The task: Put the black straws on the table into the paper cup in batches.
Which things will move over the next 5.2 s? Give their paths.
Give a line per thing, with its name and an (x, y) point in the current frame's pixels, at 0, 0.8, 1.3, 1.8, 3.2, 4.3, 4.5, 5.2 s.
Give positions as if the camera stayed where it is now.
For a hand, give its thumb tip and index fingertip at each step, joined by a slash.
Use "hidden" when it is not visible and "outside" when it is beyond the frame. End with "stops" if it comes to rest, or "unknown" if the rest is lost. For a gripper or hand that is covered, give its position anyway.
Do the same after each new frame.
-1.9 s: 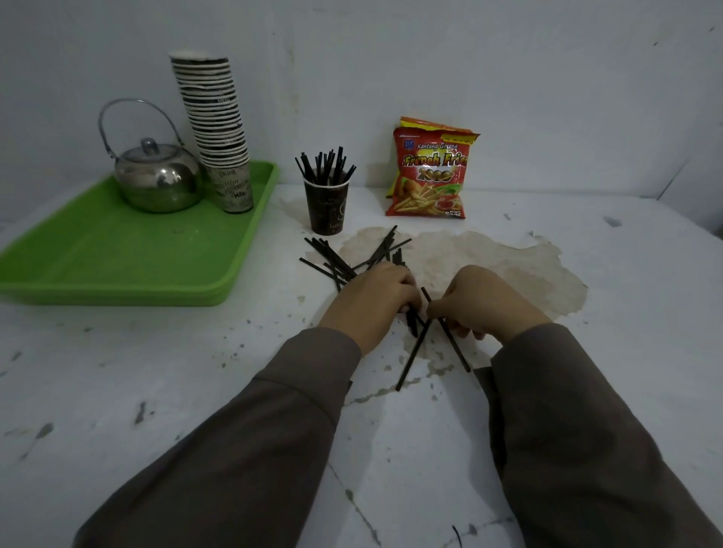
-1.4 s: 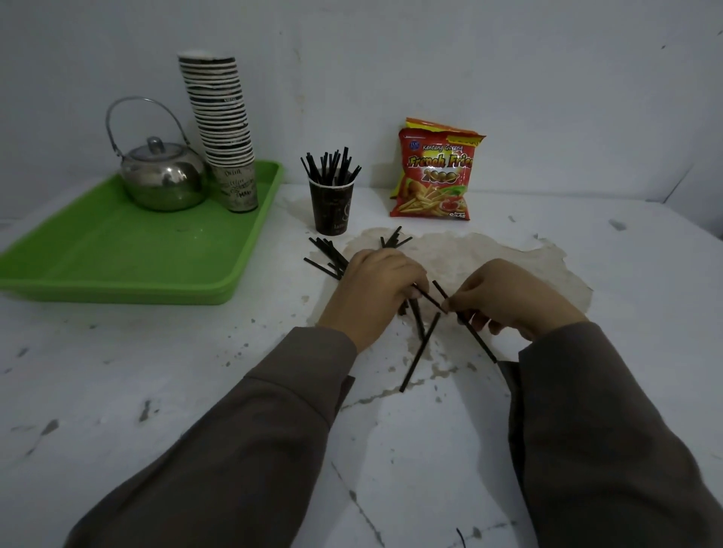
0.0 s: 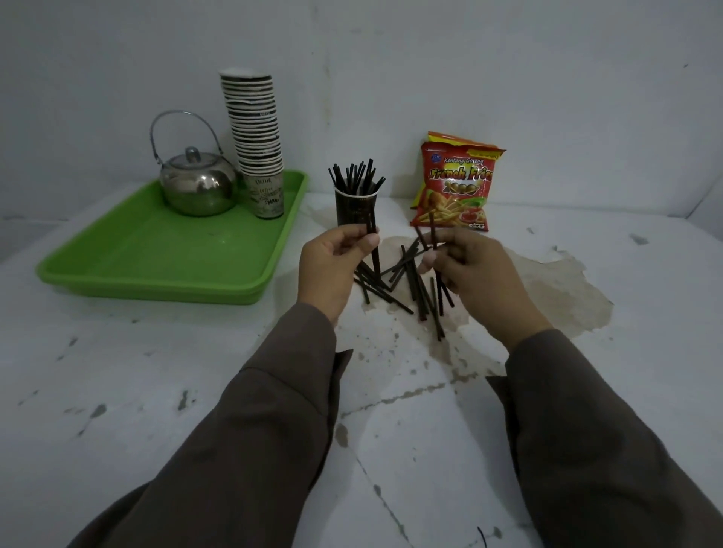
bunch of black straws: (374, 243) (339, 130) (341, 174) hidden hidden hidden hidden hidden
bunch of black straws: (434, 255) (380, 132) (363, 174) hidden hidden hidden hidden hidden
bunch of black straws: hidden hidden hidden hidden (373, 286) (356, 240) (354, 241) (339, 127)
bunch of black straws: hidden hidden hidden hidden (410, 274) (426, 225) (418, 241) (380, 133)
left hand: (374, 238)/(372, 226) (344, 126)/(341, 121) (356, 178)/(348, 176) (350, 156)/(349, 139) (354, 272)/(386, 259) (360, 235)/(360, 217) (357, 237)/(356, 219) (344, 126)/(339, 116)
right hand: (427, 249)/(421, 241) (378, 132)/(378, 131) (362, 181)/(369, 184) (378, 142)/(384, 133) (421, 264)/(400, 258) (417, 231)/(420, 239) (410, 248)/(411, 250) (369, 143)/(374, 155)

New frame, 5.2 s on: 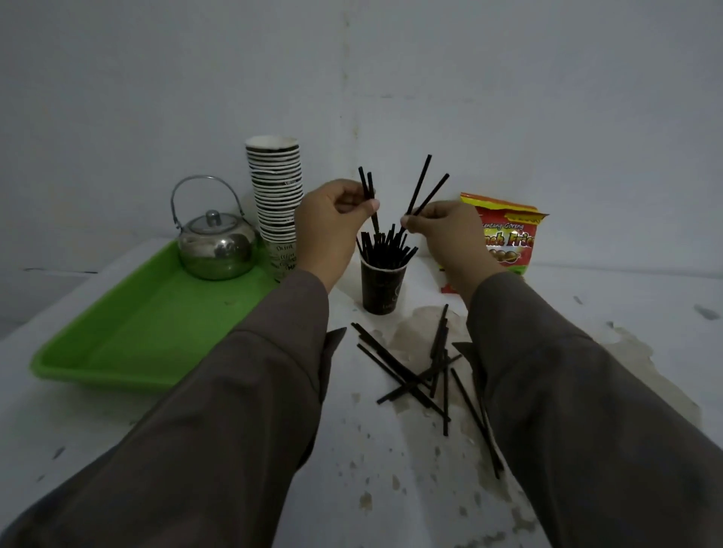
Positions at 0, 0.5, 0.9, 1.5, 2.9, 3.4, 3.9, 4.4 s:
bunch of black straws: (371, 201) (368, 240) hidden hidden hidden hidden hidden hidden
bunch of black straws: (415, 206) (396, 230) hidden hidden hidden hidden hidden hidden
bunch of black straws: hidden hidden hidden (428, 374) (428, 374) (452, 362) (445, 349) (444, 343)
left hand: (376, 200)/(370, 190) (374, 244)/(364, 218) (377, 262)/(380, 240) (374, 376)/(421, 353) (391, 365)/(410, 348) (394, 365)/(409, 360) (392, 368)/(399, 358) (396, 369)/(408, 365)
right hand: (402, 216)/(407, 227) (383, 229)/(404, 213) (437, 237)/(439, 230) (450, 359)/(435, 346) (450, 366)/(431, 357) (490, 360)/(471, 351) (459, 351)/(451, 347) (458, 350)/(452, 344)

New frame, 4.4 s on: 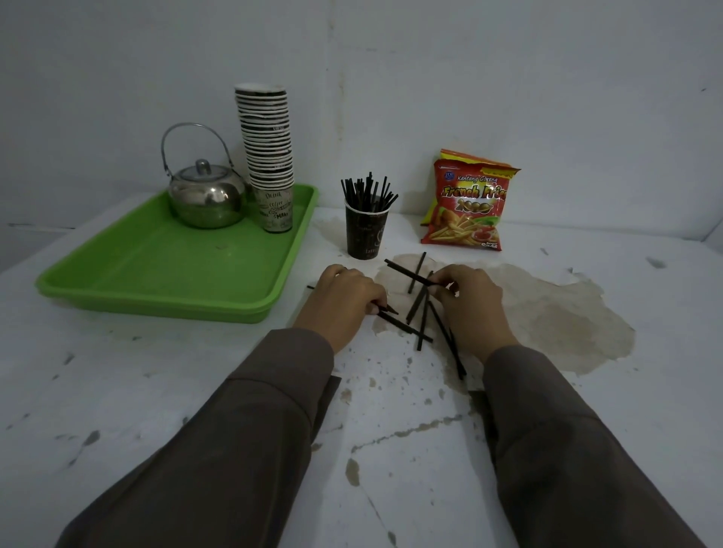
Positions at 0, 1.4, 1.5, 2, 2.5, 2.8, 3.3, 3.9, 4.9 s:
bunch of black straws: (378, 305) (372, 273) (380, 267) (398, 258) (380, 233) (365, 126) (363, 134) (369, 184) hidden
bunch of black straws: (420, 278) (447, 261) (445, 259) (426, 260) (419, 233) (418, 148) (397, 159) (381, 167) hidden
left hand: (377, 300)/(387, 297) (368, 271)/(377, 260) (373, 264)/(383, 251) (399, 264)/(405, 252) (379, 242)/(380, 234) (367, 139)/(366, 132) (363, 146)/(365, 143) (369, 192)/(369, 190) (386, 256)/(397, 250)
right hand: (432, 283)/(427, 278) (439, 274)/(436, 273) (437, 274)/(434, 274) (413, 280)/(416, 277) (409, 246)/(408, 242) (403, 160)/(401, 158) (382, 173)/(384, 176) (379, 163)/(378, 149) (434, 240)/(425, 233)

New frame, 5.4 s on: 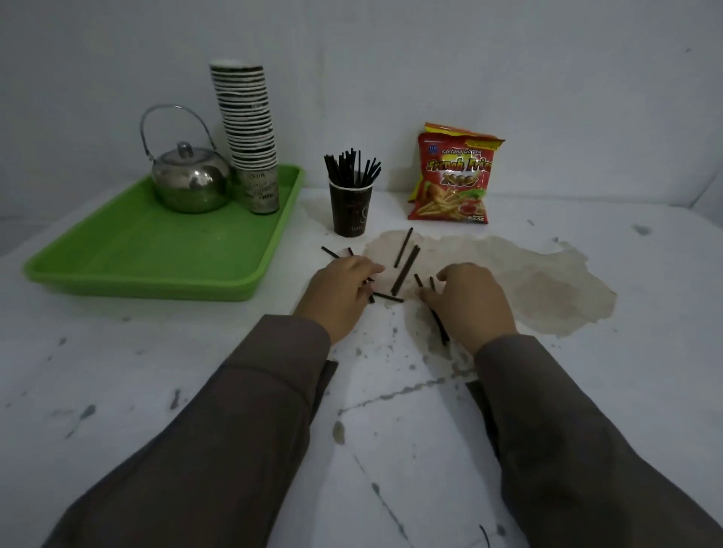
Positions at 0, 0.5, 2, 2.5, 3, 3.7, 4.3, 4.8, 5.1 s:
bunch of black straws: (369, 288) (362, 289) (359, 232) (333, 108) (341, 130) (344, 158) hidden hidden hidden
bunch of black straws: (435, 311) (429, 287) (423, 247) (384, 118) (363, 130) (363, 156) hidden hidden hidden
left hand: (367, 280)/(381, 263) (338, 283)/(374, 263) (350, 237)/(358, 232) (332, 113)/(341, 105) (341, 132)/(350, 127) (347, 164)/(343, 164) (345, 150)/(338, 131) (393, 191)/(399, 189) (411, 243)/(406, 243)
right hand: (419, 284)/(437, 290) (444, 293)/(440, 305) (425, 238)/(420, 238) (385, 117)/(381, 115) (358, 124)/(360, 128) (356, 165)/(365, 167) (362, 138)/(355, 138) (407, 187)/(399, 184) (426, 244)/(418, 243)

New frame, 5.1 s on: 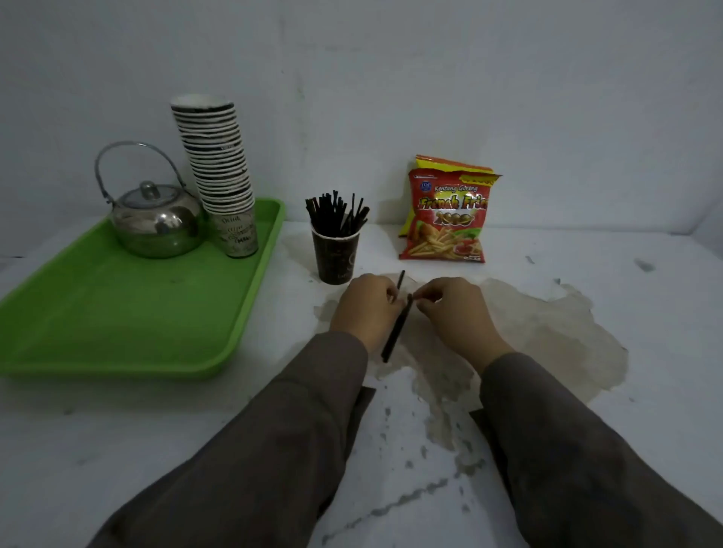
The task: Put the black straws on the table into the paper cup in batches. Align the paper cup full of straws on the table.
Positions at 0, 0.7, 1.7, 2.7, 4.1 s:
single black straw: (399, 285) (400, 288) (391, 276) (303, 124) hidden
pair of black straws: (396, 329) (403, 305) (385, 318) (355, 148) hidden
left hand: (404, 296)/(398, 294) (391, 299)/(384, 299) (391, 289)/(395, 288) (304, 133)/(317, 135) (323, 214)/(320, 202)
right hand: (420, 296)/(411, 294) (412, 301)/(405, 304) (399, 285)/(396, 279) (376, 114)/(381, 109) (347, 196)/(347, 176)

